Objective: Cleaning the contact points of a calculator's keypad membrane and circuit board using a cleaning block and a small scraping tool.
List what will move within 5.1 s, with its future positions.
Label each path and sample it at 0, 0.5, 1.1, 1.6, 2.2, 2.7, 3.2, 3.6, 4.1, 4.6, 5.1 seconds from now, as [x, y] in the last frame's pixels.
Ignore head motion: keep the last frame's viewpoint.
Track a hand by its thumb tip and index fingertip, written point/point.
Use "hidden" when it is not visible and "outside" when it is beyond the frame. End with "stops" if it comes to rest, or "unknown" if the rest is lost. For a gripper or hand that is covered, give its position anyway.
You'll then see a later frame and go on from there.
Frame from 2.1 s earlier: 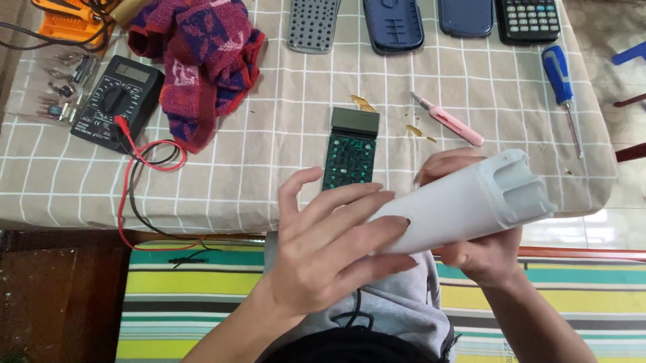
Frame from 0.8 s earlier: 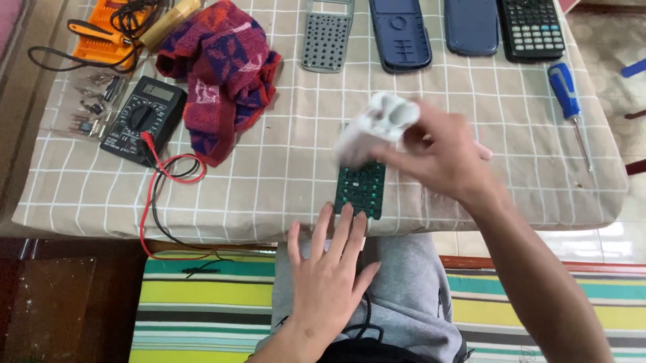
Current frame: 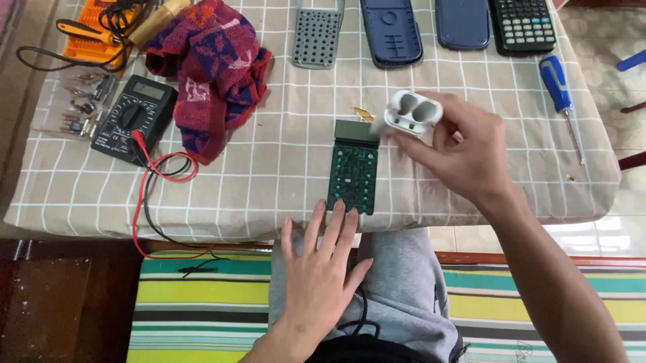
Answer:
white cleaning brush block: [409, 115] [395, 142] [392, 148] [398, 176] [388, 191] [416, 157] [372, 123] [381, 103] [400, 125] [419, 112] [438, 116]
left hand: [371, 259]/[355, 214] [389, 237]/[376, 196] [378, 222]/[369, 181] [349, 234]/[337, 198] stops
right hand: [395, 137]/[408, 102] [393, 150]/[394, 122] [382, 158]/[395, 127] [389, 191]/[401, 175] [366, 212]/[379, 205] [391, 177]/[431, 183] [375, 134]/[373, 124] [383, 118]/[400, 111] [401, 141]/[417, 134] [415, 124]/[453, 136] [429, 130]/[452, 130]

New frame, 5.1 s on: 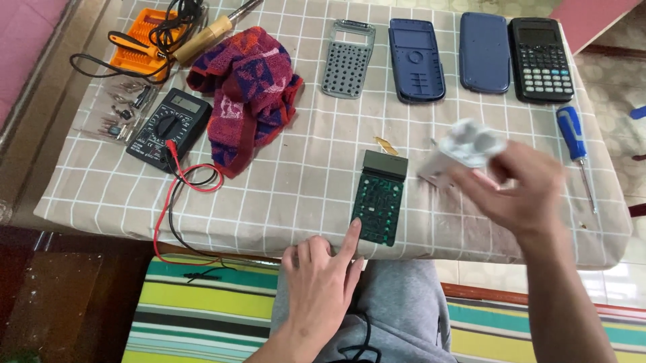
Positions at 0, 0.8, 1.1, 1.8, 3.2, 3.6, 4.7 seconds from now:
white cleaning brush block: [459, 154] [526, 174] stops
green circuit board with display: [380, 198] [380, 198] [380, 199] [408, 115] [416, 50] stops
left hand: [361, 261]/[358, 222] [365, 179]/[357, 163] [371, 181]/[361, 166] [403, 114]/[384, 79] [369, 55]/[367, 55] [341, 58]/[339, 56] [340, 72]/[325, 74]
right hand: [451, 169]/[474, 171] [424, 180]/[425, 211] [398, 187]/[399, 176] [434, 111]/[439, 86] [433, 52]/[441, 45] [371, 54]/[367, 41] [365, 47]/[364, 48]

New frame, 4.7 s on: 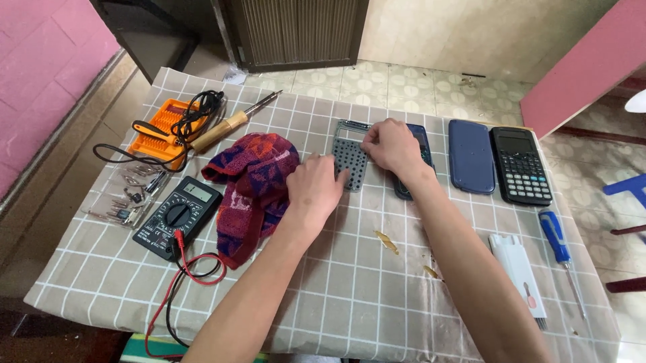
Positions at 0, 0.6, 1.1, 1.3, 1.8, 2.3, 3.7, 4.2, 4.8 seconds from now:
gray rubber keypad membrane: [349, 163] [349, 161] [349, 162] [345, 150] [354, 145] [366, 180] [383, 295] stops
pink pen-shaped scraping tool: [440, 246] [440, 246] [440, 246] [440, 246] [440, 246] [440, 246] [445, 251] [493, 331] [465, 304]
left hand: [346, 173]/[331, 171] [345, 190]/[335, 171] [350, 174]/[332, 164] [346, 163]/[332, 154] [355, 156]/[330, 135] [366, 155]/[373, 136] [358, 320]/[346, 308] [361, 305]/[349, 314] [370, 273]/[369, 262]
right hand: [367, 146]/[366, 146] [364, 138]/[363, 140] [356, 142]/[355, 144] [355, 147]/[355, 151] [377, 124]/[372, 129] [386, 148]/[382, 154] [459, 271]/[466, 267] outside/[508, 352] [518, 339]/[496, 315]

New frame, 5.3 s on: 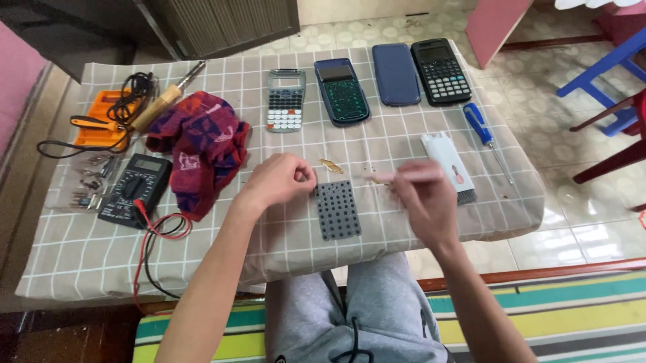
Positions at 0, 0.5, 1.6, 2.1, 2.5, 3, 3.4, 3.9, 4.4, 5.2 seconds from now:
pink pen-shaped scraping tool: [406, 175] [339, 155] [339, 167] stops
left hand: [317, 187]/[311, 190] [302, 150]/[296, 145] [309, 180]/[303, 178] stops
right hand: [399, 172]/[402, 164] [331, 154]/[335, 159] [329, 167]/[331, 165] [328, 168]/[334, 174] [325, 169]/[333, 179] [325, 168]/[327, 168] [325, 170]/[333, 179] [325, 168]/[330, 176] [323, 172]/[323, 171] [324, 168]/[324, 167]

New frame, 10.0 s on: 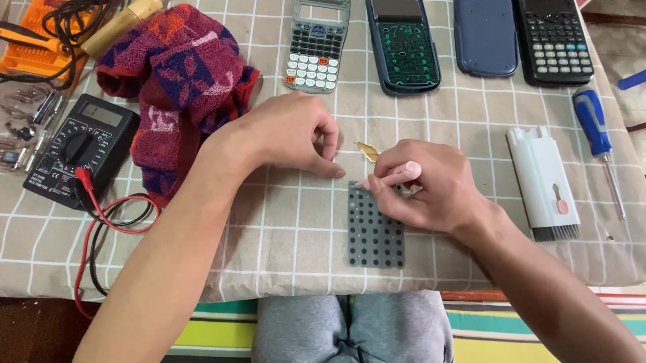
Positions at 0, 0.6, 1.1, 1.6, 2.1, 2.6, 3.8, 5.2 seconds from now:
pink pen-shaped scraping tool: [391, 177] [394, 175] [394, 171] [401, 168] stops
left hand: [341, 177]/[328, 168] [340, 174]/[329, 168] [341, 176]/[329, 169] [340, 175]/[329, 169] [338, 175]/[326, 170] [337, 178]/[327, 171] [347, 177]/[325, 168] [350, 186]/[348, 182]
right hand: [370, 169]/[374, 176] [375, 167]/[377, 173] [376, 158]/[379, 167] [382, 159]/[385, 164] [381, 158]/[387, 160] [381, 158]/[385, 159] [383, 156]/[385, 157] [384, 156]/[390, 161]

